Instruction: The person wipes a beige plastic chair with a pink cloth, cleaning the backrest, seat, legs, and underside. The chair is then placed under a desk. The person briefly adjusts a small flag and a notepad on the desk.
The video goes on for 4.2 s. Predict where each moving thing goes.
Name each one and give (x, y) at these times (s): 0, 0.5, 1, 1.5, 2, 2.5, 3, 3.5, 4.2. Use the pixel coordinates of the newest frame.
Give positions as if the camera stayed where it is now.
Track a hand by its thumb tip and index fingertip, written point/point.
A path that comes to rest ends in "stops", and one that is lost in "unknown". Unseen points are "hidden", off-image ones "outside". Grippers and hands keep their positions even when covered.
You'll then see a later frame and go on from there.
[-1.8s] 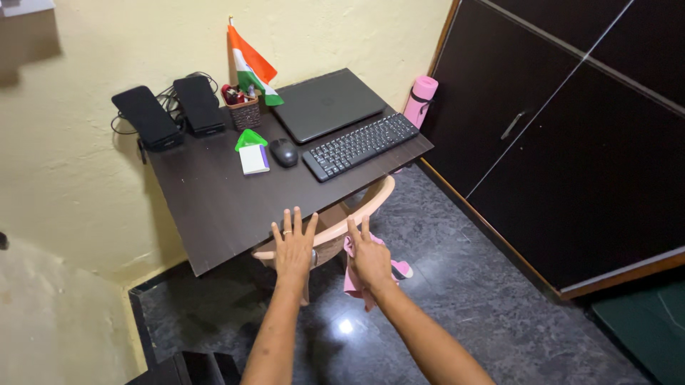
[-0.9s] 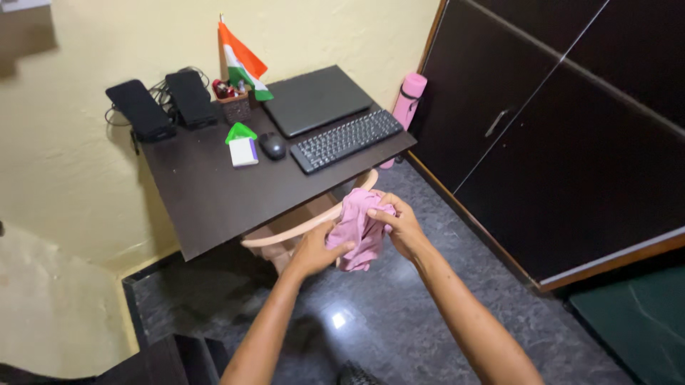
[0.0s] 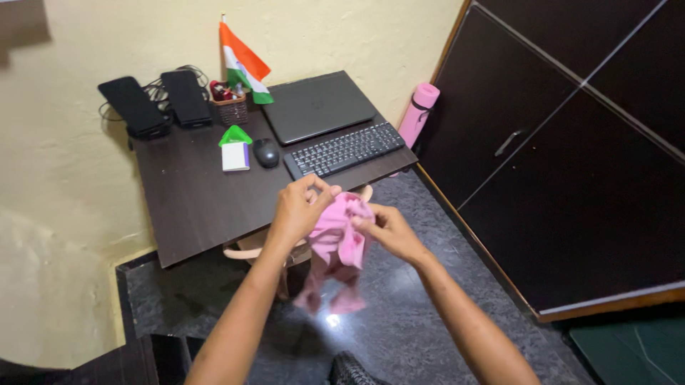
pink cloth: (338, 244) (312, 238) (293, 232) (290, 208) (307, 214) (297, 211) stops
black computer mouse: (265, 152) (265, 152) (265, 152) (265, 152) (265, 152) (265, 152) (226, 115) (242, 119) (265, 130)
green plastic triangle: (234, 136) (234, 136) (234, 136) (234, 136) (234, 136) (234, 136) (234, 136) (234, 136) (253, 145)
left hand: (339, 194)/(328, 198) (272, 236)/(282, 221) (267, 226)/(273, 222) (272, 216)/(274, 204) (293, 222)/(294, 218) (258, 180)/(257, 165) (263, 187)/(251, 161) (265, 185)/(248, 167) (258, 185)/(239, 162)
right hand: (357, 223)/(351, 220) (379, 190)/(380, 206) (379, 174)/(383, 192) (326, 213)/(325, 211) (302, 215)/(314, 218) (315, 216)/(329, 219) (287, 180)/(279, 157) (282, 160)/(273, 143) (269, 162)/(263, 160)

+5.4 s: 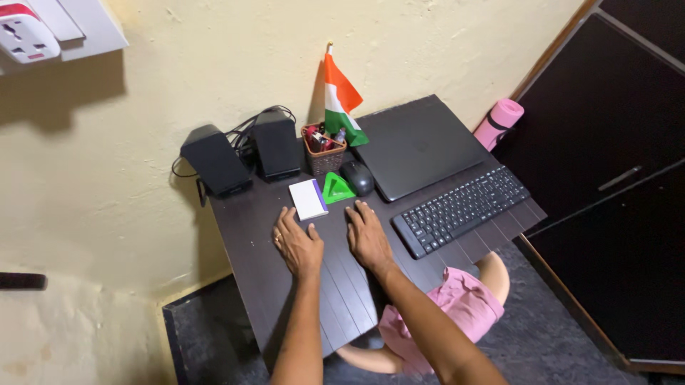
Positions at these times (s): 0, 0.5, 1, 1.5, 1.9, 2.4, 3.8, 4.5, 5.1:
brown woven pen holder: (324, 152) (324, 152) (324, 152) (324, 152) (310, 142) (311, 145) (351, 152) stops
small Indian flag: (341, 101) (341, 101) (341, 101) (341, 101) (328, 89) (329, 91) (370, 104) stops
beige plastic chair: (375, 359) (375, 359) (375, 359) (375, 359) (375, 359) (375, 359) (378, 298) (403, 312) (403, 312)
left hand: (312, 226)/(294, 210) (334, 237)/(329, 222) (334, 237)/(319, 205) (332, 236)/(318, 209) (332, 236)/(317, 210) (333, 239)/(318, 212) (400, 314)/(417, 287) (411, 280)/(404, 242) (402, 254)/(380, 199)
right hand: (350, 226)/(349, 207) (356, 212)/(354, 188) (350, 193)/(335, 183) (344, 185)/(335, 167) (334, 151)/(333, 142) (343, 160)/(337, 145) (450, 265)/(472, 242) (449, 264)/(460, 244) (434, 257)/(444, 228)

